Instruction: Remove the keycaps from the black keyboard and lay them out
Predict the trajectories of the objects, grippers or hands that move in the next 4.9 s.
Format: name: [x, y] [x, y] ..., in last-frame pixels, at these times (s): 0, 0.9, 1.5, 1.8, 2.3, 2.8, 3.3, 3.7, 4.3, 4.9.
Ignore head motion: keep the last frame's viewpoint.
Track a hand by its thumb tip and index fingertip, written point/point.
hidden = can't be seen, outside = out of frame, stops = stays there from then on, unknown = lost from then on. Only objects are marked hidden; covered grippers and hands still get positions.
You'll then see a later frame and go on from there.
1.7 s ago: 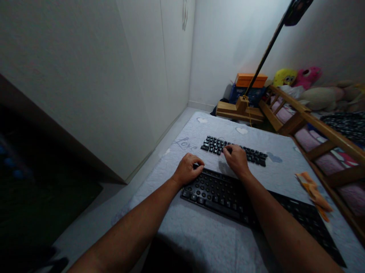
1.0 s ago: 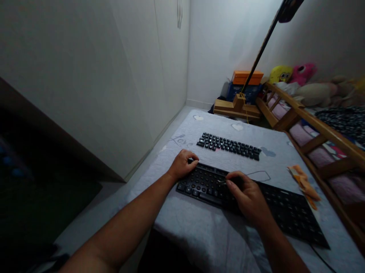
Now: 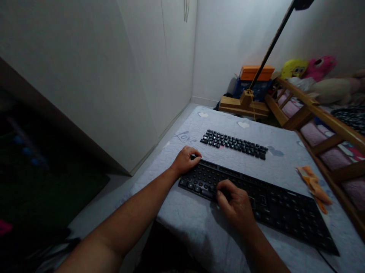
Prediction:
wire keycap puller with black handle: [228, 196] [228, 195] [227, 195] [228, 195] [227, 193] [226, 191] [224, 193] [225, 192] [223, 186] [223, 188]
right hand: [220, 192]/[217, 194] [219, 190]/[218, 193] [219, 190]/[217, 193] [220, 190]/[219, 193] [218, 188]/[218, 192] [217, 186]/[218, 190] [217, 192]/[216, 192] [217, 190]/[216, 190] stops

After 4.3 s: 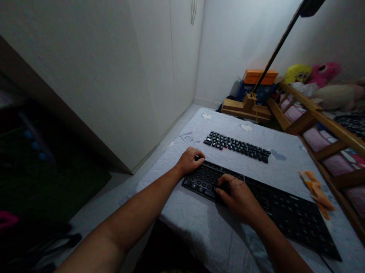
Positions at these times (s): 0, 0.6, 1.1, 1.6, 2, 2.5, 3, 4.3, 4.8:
wire keycap puller with black handle: [226, 187] [227, 190] [227, 187] [228, 182] [230, 179] [233, 179] [230, 180] [227, 179] [239, 158]
black keycap: hidden hidden hidden hidden [217, 189] [216, 181] [215, 177] [217, 173] [229, 157]
left hand: [203, 160]/[205, 160] [203, 159]/[204, 160] [203, 159]/[204, 160] [203, 160]/[204, 160] [203, 160]/[205, 160] [209, 167]/[211, 165] [215, 180]/[217, 175] [217, 177]/[219, 172] [202, 153]/[203, 154]
right hand: [219, 189]/[218, 187] [219, 190]/[219, 189] [219, 187]/[219, 187] [219, 185]/[220, 184] [220, 183]/[221, 182] [221, 178]/[222, 179] [220, 177]/[219, 177] [219, 177]/[217, 174] [231, 159]/[230, 157]

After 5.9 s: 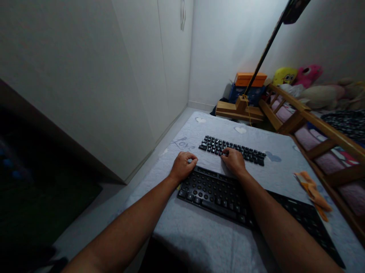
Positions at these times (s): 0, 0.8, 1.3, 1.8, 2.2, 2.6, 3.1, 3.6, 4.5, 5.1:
wire keycap puller with black handle: [226, 154] [228, 153] [255, 161] [241, 199] [238, 206] [234, 207] [232, 208] [234, 209] [233, 204] [232, 201]
right hand: [223, 156]/[222, 153] [223, 154]/[223, 153] [254, 153]/[243, 155] [229, 198]/[227, 197] [226, 202]/[224, 204] [224, 205]/[222, 207] [224, 206]/[222, 208] [226, 205]/[225, 208] [225, 201]/[224, 205] [223, 199]/[223, 203]

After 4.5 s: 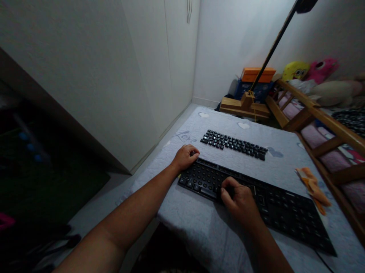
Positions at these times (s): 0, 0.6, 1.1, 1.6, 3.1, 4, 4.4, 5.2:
wire keycap puller with black handle: [230, 192] [230, 190] [230, 192] [230, 193] [229, 185] [228, 187] [229, 184] [236, 180]
right hand: [222, 189]/[222, 193] [221, 188]/[221, 191] [221, 191]/[220, 191] [220, 191]/[220, 191] [219, 186]/[218, 188] [219, 188]/[219, 187] [220, 186]/[219, 188] [224, 181]/[223, 183]

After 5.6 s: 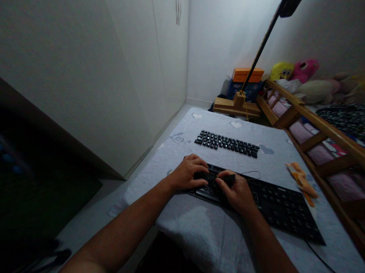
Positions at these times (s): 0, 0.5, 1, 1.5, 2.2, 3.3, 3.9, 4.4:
wire keycap puller with black handle: [229, 180] [223, 181] [225, 182] [225, 183] [228, 179] [235, 155] [226, 149] [226, 149]
black keycap: [213, 184] [209, 180] [210, 178] [210, 178] [214, 170] [224, 153] [219, 148] [220, 148]
left hand: [209, 185]/[210, 175] [208, 183]/[210, 178] [207, 179]/[208, 178] [208, 180]/[209, 177] [209, 178]/[209, 174] [189, 153]/[193, 151] [190, 155]/[193, 153] [190, 155]/[194, 154]
right hand: [217, 178]/[217, 180] [213, 179]/[212, 181] [214, 180]/[212, 182] [213, 180]/[211, 180] [224, 175]/[216, 170] [227, 155]/[226, 154] [222, 150]/[221, 148] [222, 150]/[220, 148]

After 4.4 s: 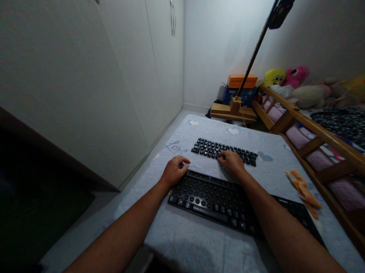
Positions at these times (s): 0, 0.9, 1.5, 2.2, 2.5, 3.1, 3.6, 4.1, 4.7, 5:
wire keycap puller with black handle: [224, 157] [265, 176] [242, 210] [235, 217] [233, 217] [233, 220] [235, 219] [236, 215] stops
right hand: [219, 158]/[218, 157] [265, 164]/[249, 168] [231, 210]/[228, 207] [224, 217]/[222, 213] [224, 218]/[222, 216] [225, 219]/[223, 217] [227, 216]/[225, 218] [227, 213]/[227, 214] [226, 212]/[226, 214] [224, 214]/[225, 216]

